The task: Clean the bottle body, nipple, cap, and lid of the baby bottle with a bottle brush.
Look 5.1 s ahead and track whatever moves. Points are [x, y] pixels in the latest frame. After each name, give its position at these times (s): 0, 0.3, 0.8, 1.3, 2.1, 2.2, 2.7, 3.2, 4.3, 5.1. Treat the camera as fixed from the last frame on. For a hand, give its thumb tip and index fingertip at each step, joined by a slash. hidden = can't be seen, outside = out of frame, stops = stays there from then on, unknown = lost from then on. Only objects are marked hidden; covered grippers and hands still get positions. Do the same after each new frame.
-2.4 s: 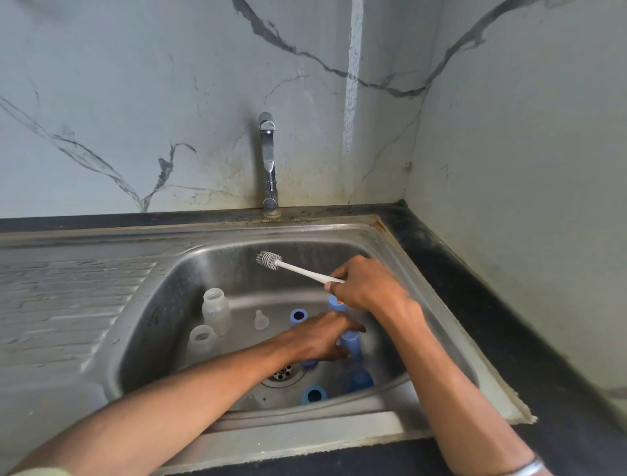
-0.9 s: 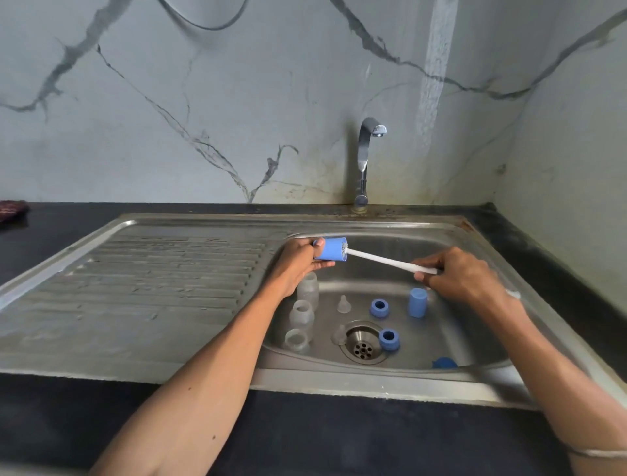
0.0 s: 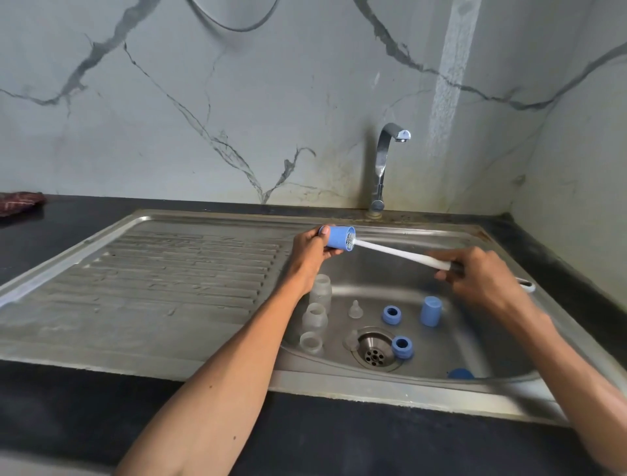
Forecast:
white long-handled bottle brush: [427, 261] [423, 259] [421, 269] [424, 263] [421, 253] [417, 252] [410, 250] stops
light blue bottle cap: [340, 238] [339, 233] [334, 236] [336, 233] [337, 225] [337, 227] [326, 224] [323, 223] [328, 221] [335, 231]
left hand: [326, 231]/[336, 231] [324, 229]/[331, 227] [323, 231]/[330, 224] [326, 229]/[332, 224] [336, 234]/[336, 227] [339, 236]/[341, 229] [329, 231]/[333, 230] [328, 226]/[327, 215] [331, 228]/[325, 211] [338, 231]/[337, 227]
right hand: [439, 277]/[429, 254] [436, 271]/[438, 265] [435, 284]/[430, 277] [441, 275]/[431, 276] [434, 268]/[429, 257] [431, 267]/[424, 254] [424, 260]/[416, 253] [419, 261]/[415, 259] [420, 264]/[411, 257] [418, 263]/[409, 258]

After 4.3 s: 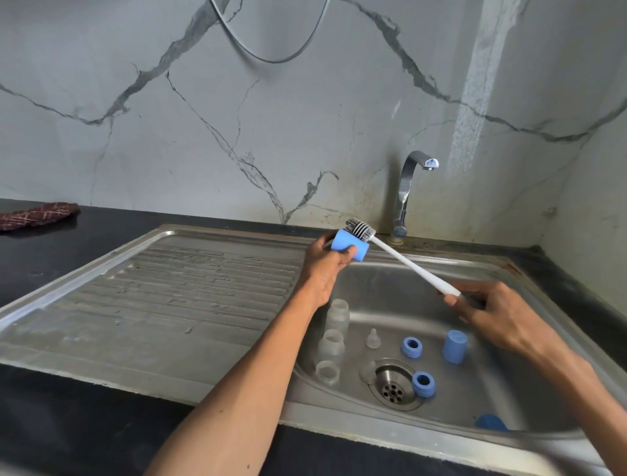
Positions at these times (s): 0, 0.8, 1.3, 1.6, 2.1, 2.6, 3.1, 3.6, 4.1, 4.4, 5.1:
white long-handled bottle brush: [435, 282] [434, 282] [430, 283] [425, 289] [423, 280] [425, 284] [419, 286] [422, 285] [426, 289] [438, 285] [460, 288]
light blue bottle cap: [351, 245] [357, 256] [355, 251] [332, 252] [341, 239] [332, 241] [324, 237] [324, 234] [326, 237] [356, 236] [414, 290]
left hand: [354, 253]/[347, 235] [360, 256]/[359, 252] [358, 249]/[357, 250] [342, 242]/[338, 253] [347, 235]/[350, 238] [336, 239]/[339, 235] [325, 233]/[331, 235] [326, 233]/[330, 232] [330, 238]/[332, 236] [357, 239]/[359, 236] [419, 295]/[412, 279]
right hand: [447, 296]/[438, 289] [446, 296]/[436, 289] [441, 298]/[433, 287] [437, 306]/[431, 288] [436, 298]/[425, 287] [437, 298]/[428, 293] [433, 300]/[423, 298] [436, 299]/[426, 296] [437, 304]/[427, 300] [445, 299]/[436, 294] [471, 299]/[466, 294]

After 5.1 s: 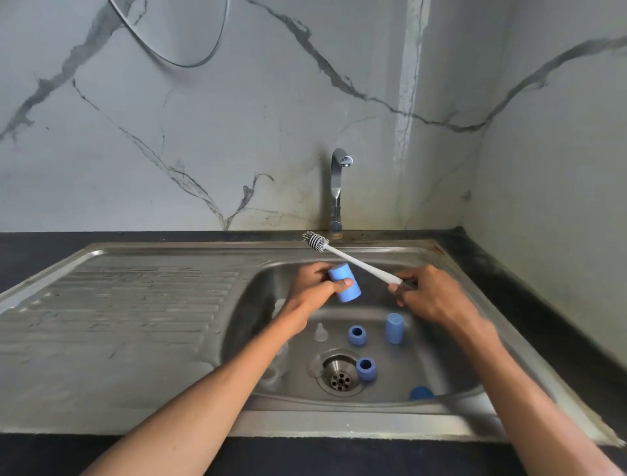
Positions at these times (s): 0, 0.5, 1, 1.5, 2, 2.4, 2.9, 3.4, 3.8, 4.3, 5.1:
white long-handled bottle brush: [382, 275] [396, 275] [394, 276] [392, 274] [372, 287] [361, 308] [369, 298] [385, 280] [390, 283] [388, 289] [385, 274]
light blue bottle cap: [345, 282] [407, 343] [410, 360] stops
clear baby bottle body: [268, 378] [268, 378] [268, 378] [270, 376] [271, 374] [272, 373] [279, 319] [291, 279] [289, 277] [307, 284] [304, 268]
left hand: [349, 286]/[341, 272] [414, 356]/[407, 336] [414, 373]/[413, 351] [365, 324]/[361, 315] [280, 390]/[286, 350] [262, 381]/[282, 364] [286, 323]/[278, 319] [310, 287]/[298, 272] [305, 293]/[301, 261] [306, 302]/[307, 268] [312, 285]/[303, 257]
right hand: [391, 284]/[388, 280] [407, 286]/[402, 277] [405, 286]/[402, 278] [402, 284]/[402, 272] [387, 301]/[383, 290] [382, 320]/[373, 308] [385, 309]/[378, 298] [405, 292]/[396, 276] [410, 294]/[399, 278] [407, 299]/[393, 286] [409, 286]/[390, 264]

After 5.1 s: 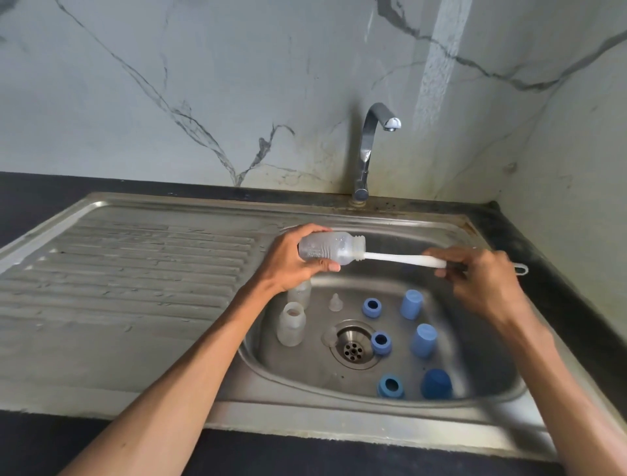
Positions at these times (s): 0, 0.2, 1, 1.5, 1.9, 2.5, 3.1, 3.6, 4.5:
white long-handled bottle brush: [419, 260] [413, 266] [415, 257] [408, 261] [405, 263] [400, 258] [405, 256] [410, 264] [396, 264]
clear baby bottle body: [331, 247] [333, 238] [331, 245] [320, 265] [317, 275] [314, 242] [306, 244] [302, 281] [306, 222]
left hand: [340, 268]/[330, 234] [337, 254]/[322, 224] [330, 243]/[328, 244] [326, 240]/[320, 270] [319, 248]/[308, 282] [295, 221]/[302, 244] [291, 227]/[296, 248] [302, 260]/[294, 280] [294, 209]/[296, 213]
right hand: [445, 276]/[427, 250] [427, 283]/[414, 262] [437, 270]/[422, 249] [430, 269]/[409, 251] [428, 269]/[404, 251] [422, 272]/[408, 251] [429, 268]/[417, 247] [441, 267]/[418, 251] [420, 273]/[402, 281]

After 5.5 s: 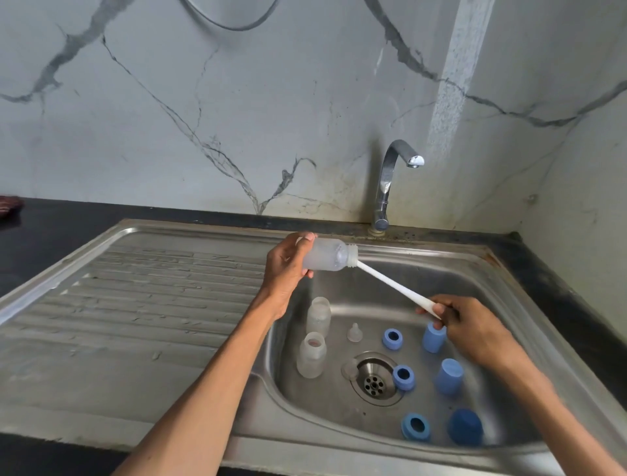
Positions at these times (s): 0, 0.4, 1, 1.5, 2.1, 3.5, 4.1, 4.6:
white long-handled bottle brush: [413, 296] [439, 288] [448, 285] [455, 284] [455, 291] [424, 282] [424, 278] [431, 277]
clear baby bottle body: [326, 254] [326, 268] [328, 267] [326, 266] [328, 268] [319, 241] [344, 260] [332, 251]
left hand: [313, 236]/[317, 240] [308, 242]/[316, 258] [308, 241]/[317, 259] [304, 240]/[314, 258] [305, 242]/[318, 256] [320, 238]/[324, 245] [348, 258]/[350, 258] [334, 246]/[336, 254]
right hand: [434, 305]/[418, 313] [458, 302]/[446, 280] [467, 298]/[458, 276] [471, 298]/[464, 277] [467, 304]/[462, 288] [440, 297]/[435, 282] [438, 293]/[435, 275] [445, 292]/[442, 273]

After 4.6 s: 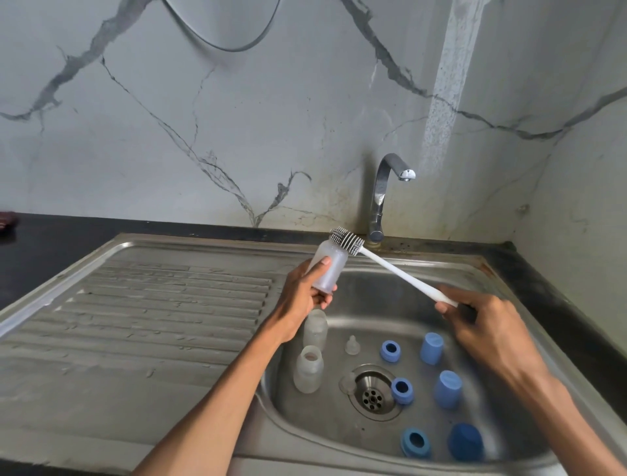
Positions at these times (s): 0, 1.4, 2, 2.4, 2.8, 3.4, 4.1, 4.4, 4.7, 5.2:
clear baby bottle body: [327, 264] [309, 256] [334, 269] [306, 258] [319, 262] [326, 267] [316, 263] [325, 269] [316, 264] [333, 266]
left hand: [329, 259]/[331, 267] [315, 266]/[317, 259] [339, 279]/[337, 263] [316, 270]/[309, 248] [330, 277]/[321, 256] [337, 282]/[328, 260] [328, 276]/[317, 256] [334, 282]/[325, 262] [330, 276]/[320, 259] [342, 282]/[336, 261]

